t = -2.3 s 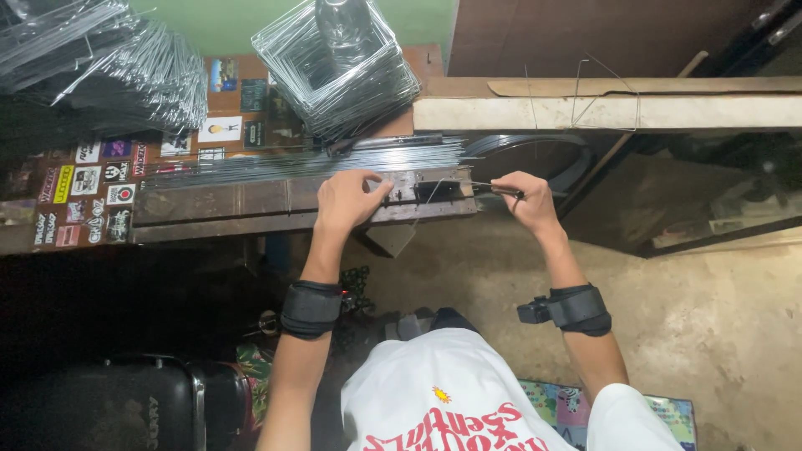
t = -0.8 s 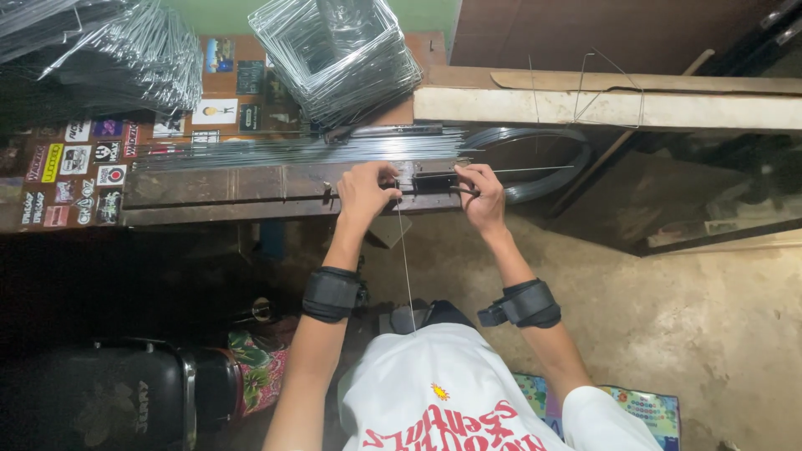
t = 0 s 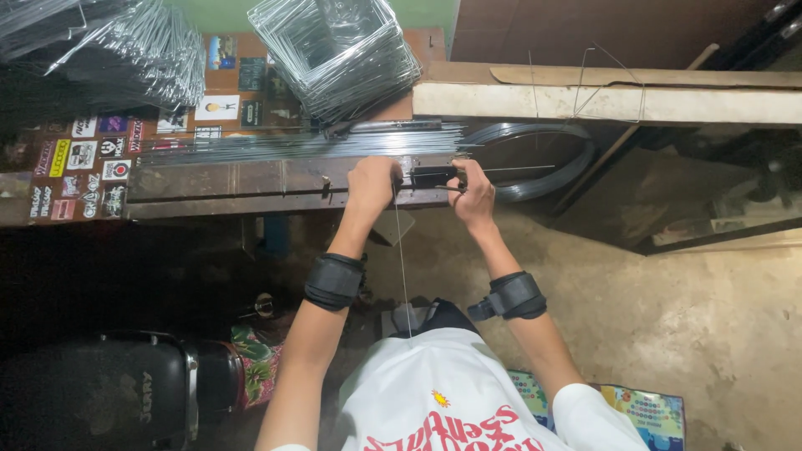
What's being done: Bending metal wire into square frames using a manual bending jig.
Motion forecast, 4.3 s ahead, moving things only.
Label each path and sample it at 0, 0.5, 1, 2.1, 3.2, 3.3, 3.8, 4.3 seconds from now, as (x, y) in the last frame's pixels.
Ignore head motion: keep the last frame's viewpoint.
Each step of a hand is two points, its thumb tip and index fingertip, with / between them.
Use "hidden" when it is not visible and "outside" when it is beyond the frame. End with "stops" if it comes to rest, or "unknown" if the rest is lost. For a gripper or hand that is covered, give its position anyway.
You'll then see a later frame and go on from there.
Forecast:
wooden-handled metal bending tool: (457, 189) (460, 189) (467, 193) (512, 142) (484, 128) (485, 130) (490, 135) (502, 148)
left hand: (386, 176)/(399, 174) (394, 181)/(400, 173) (393, 183)/(399, 175) (400, 189)/(402, 179) stops
right hand: (457, 177)/(457, 161) (459, 179)/(459, 161) (459, 181)/(461, 165) (479, 149)/(496, 147) (458, 149)/(474, 140) (458, 151)/(475, 142) (463, 152)/(476, 148) (473, 152)/(489, 160)

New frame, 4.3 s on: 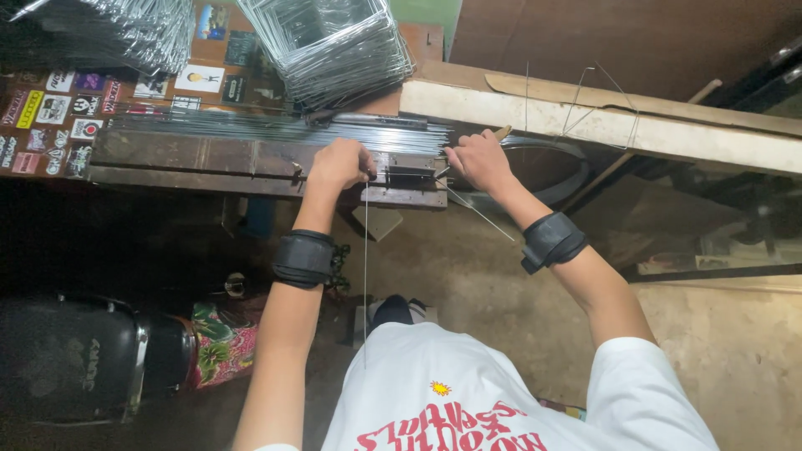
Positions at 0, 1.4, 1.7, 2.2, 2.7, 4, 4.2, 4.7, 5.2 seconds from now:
wooden-handled metal bending tool: (475, 152) (476, 157) (479, 168) (480, 181) (478, 191) (474, 204) (475, 201) (476, 196) (483, 186)
right hand: (446, 152)/(462, 162) (449, 156)/(470, 168) (452, 160)/(471, 177) (452, 166)/(470, 186) (443, 182)/(464, 192) (442, 184)/(459, 201) (442, 183)/(456, 197) (442, 195)/(453, 196) (448, 181)/(460, 184)

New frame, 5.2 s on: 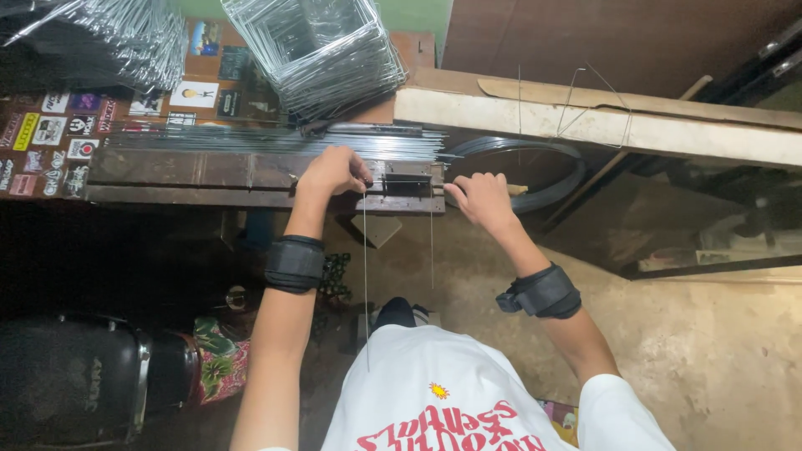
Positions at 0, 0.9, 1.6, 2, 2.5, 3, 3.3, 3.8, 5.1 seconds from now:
thin silver metal wire: (365, 189) (366, 193) (366, 192) (366, 191) (367, 188) (367, 188) (369, 185) (356, 211) (324, 237)
wooden-handled metal bending tool: (481, 189) (477, 207) (474, 209) (475, 210) (448, 232) (448, 236) (449, 235) (441, 200) (430, 184)
left hand: (363, 190)/(366, 179) (363, 192)/(367, 180) (364, 190)/(367, 179) (364, 192)/(366, 180) (364, 190)/(367, 172) (362, 189)/(366, 168) (366, 183)/(371, 166) (377, 173)/(378, 159) (329, 178)/(316, 169)
right hand: (447, 186)/(459, 188) (442, 193)/(460, 206) (441, 193)/(456, 208) (443, 212)/(460, 212) (426, 235)/(436, 232) (420, 241)/(438, 236) (426, 234)/(432, 230) (431, 191)/(424, 181) (420, 173)/(424, 160)

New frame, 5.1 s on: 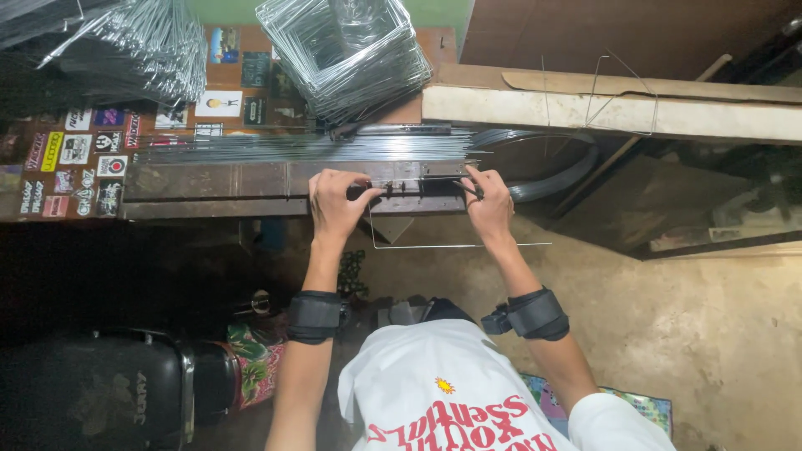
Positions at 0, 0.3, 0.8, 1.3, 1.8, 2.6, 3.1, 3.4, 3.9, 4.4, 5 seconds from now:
wooden-handled metal bending tool: (475, 190) (471, 186) (501, 174) (521, 159) (511, 136) (474, 121) (465, 126) (470, 128) (493, 133) (504, 156) (508, 151)
left hand: (378, 190)/(366, 182) (365, 187)/(366, 177) (359, 182)/(373, 177) (357, 182)/(376, 179) (369, 186)/(373, 176) (369, 186)/(371, 174) (367, 185)/(370, 175) (366, 187)/(372, 178) (367, 190)/(374, 179) (365, 193)/(371, 185) (367, 197)/(371, 184)
right hand: (465, 180)/(468, 167) (461, 187)/(469, 168) (487, 172)/(494, 156) (487, 173)/(495, 168) (480, 175)/(492, 160) (478, 173)/(473, 149) (473, 167)/(465, 148) (455, 140)/(463, 139) (480, 176)/(486, 152) (479, 185)/(501, 170) (477, 184)/(502, 170)

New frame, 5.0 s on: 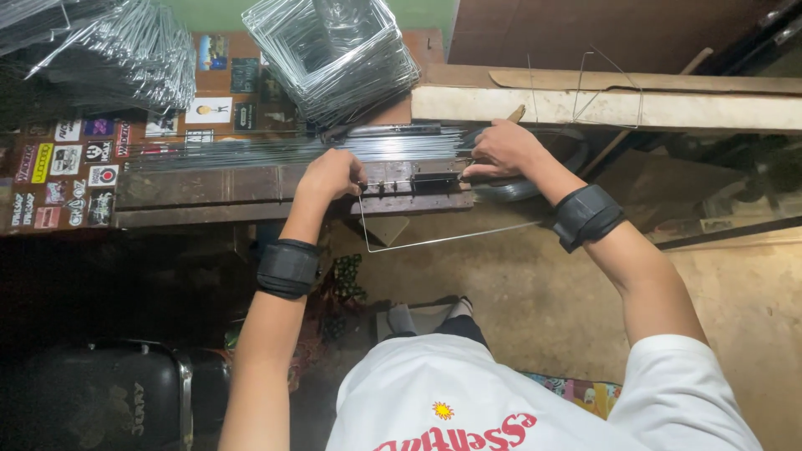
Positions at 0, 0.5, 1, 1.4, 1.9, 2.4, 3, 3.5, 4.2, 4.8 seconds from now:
wooden-handled metal bending tool: (496, 143) (496, 139) (500, 146) (506, 157) (512, 176) (510, 187) (508, 191) (508, 187) (508, 192) (512, 187)
right hand: (466, 177)/(490, 162) (467, 178)/(489, 162) (467, 176)/(497, 167) (467, 179)/(497, 173) (469, 181)/(495, 186) (467, 183)/(492, 195) (465, 184)/(497, 198) (472, 185)/(493, 195) (473, 187)/(490, 198) (479, 194)/(493, 189)

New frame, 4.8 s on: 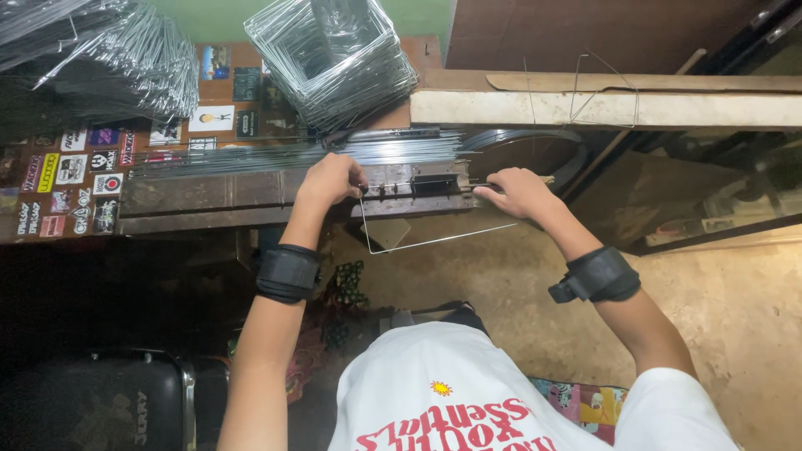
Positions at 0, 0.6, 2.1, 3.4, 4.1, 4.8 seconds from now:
thin silver metal wire: (372, 253) (375, 255) (369, 241) (362, 238) stops
wooden-handled metal bending tool: (509, 184) (504, 209) (482, 184) (494, 191) (507, 150) (480, 135)
right hand: (477, 192)/(490, 187) (498, 220)/(484, 214) (483, 187)/(462, 166) (496, 197)/(476, 183) (476, 175)/(493, 166) (469, 184)/(483, 154)

